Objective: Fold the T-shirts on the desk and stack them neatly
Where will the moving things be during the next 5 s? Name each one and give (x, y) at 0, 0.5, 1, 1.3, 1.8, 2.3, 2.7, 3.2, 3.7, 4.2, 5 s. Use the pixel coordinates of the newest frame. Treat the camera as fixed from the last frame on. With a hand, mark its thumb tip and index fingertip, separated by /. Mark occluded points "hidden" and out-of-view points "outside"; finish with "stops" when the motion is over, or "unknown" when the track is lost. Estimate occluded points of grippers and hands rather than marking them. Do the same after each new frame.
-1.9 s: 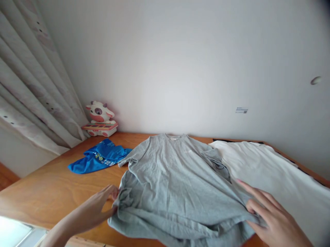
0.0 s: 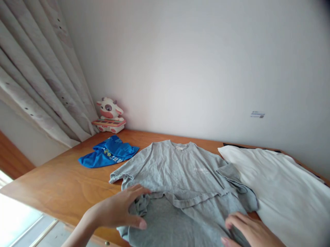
gray T-shirt: (183, 192) (179, 191) (175, 189) (178, 190) (178, 190) (187, 186) (186, 186) (185, 186) (186, 187) (182, 186) (185, 186)
left hand: (143, 212)/(150, 193) (124, 168)/(123, 171) (141, 147)/(142, 149) (144, 192)/(154, 176) (148, 184)/(154, 177) (157, 151)/(162, 149) (154, 143)/(157, 143) (153, 156)/(155, 153) (161, 158)/(156, 151) (161, 158)/(157, 150) (176, 166)/(173, 156)

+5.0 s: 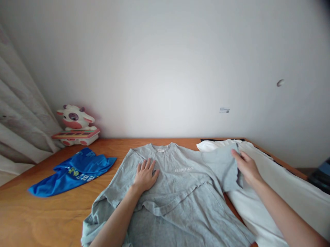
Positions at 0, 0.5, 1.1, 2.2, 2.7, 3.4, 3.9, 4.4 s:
gray T-shirt: (168, 190) (167, 194) (163, 192) (163, 192) (164, 190) (162, 189) stops
left hand: (158, 171)/(155, 161) (178, 185)/(177, 183) (188, 221)/(185, 228) (209, 238)/(212, 204) (215, 203)/(212, 185) (183, 161)/(188, 160) (182, 165)/(188, 164) (174, 162)/(176, 161)
right hand: (231, 151)/(234, 159) (231, 163)/(233, 161) (214, 212)/(210, 204) (231, 175)/(235, 169) unknown

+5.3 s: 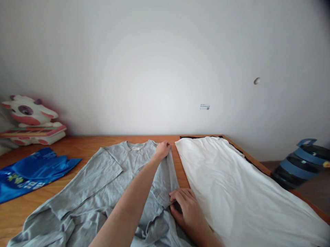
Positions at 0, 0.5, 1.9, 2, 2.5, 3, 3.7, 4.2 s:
gray T-shirt: (126, 191) (127, 193) (124, 192) (124, 192) (129, 193) (128, 190) (125, 192) (125, 200)
left hand: (171, 146)/(170, 147) (159, 157)/(159, 154) (156, 183)/(150, 163) (156, 182)/(151, 163) (119, 162)/(117, 156) (124, 161)/(119, 156) (105, 167)/(107, 171) outside/(66, 232)
right hand: (176, 206)/(170, 204) (169, 205)/(165, 202) (153, 158)/(160, 150) (154, 159)/(158, 152) (156, 158)/(166, 152) (150, 159)/(154, 156) (145, 169)/(146, 169) (163, 227)/(163, 208)

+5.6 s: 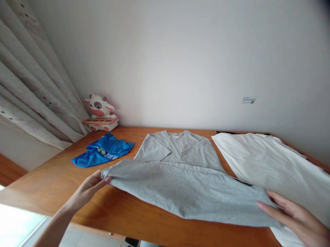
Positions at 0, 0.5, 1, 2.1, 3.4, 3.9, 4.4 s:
gray T-shirt: (179, 175) (179, 180) (177, 182) (178, 180) (178, 179) stops
left hand: (112, 179)/(112, 181) (103, 202)/(99, 201) (128, 172)/(125, 170) (124, 184)/(122, 180) (141, 184)/(142, 179) (144, 186)/(147, 183) (141, 195)/(144, 196)

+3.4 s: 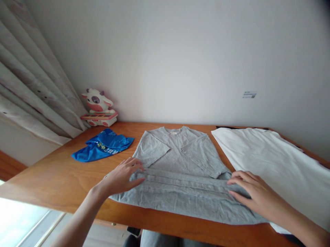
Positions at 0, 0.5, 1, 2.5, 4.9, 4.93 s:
left hand: (141, 177)/(142, 172) (144, 179)/(147, 177) (142, 188)/(144, 188) (142, 187)/(143, 192) (109, 180)/(108, 179) (110, 180)/(108, 179)
right hand: (230, 192)/(229, 187) (235, 191)/(232, 193) (242, 209)/(236, 202) (243, 206)/(242, 209) (272, 213)/(270, 218) (272, 213)/(270, 218)

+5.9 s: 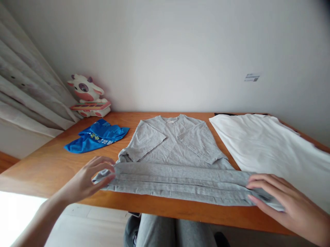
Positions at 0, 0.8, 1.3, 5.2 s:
gray T-shirt: (174, 160) (175, 160) (174, 160) (176, 138)
left hand: (112, 175)/(115, 174) (145, 188)/(149, 193) (172, 195)/(174, 194) (130, 145)/(123, 149)
right hand: (249, 195)/(249, 188) (228, 201)/(217, 197) (211, 195)/(198, 192) unknown

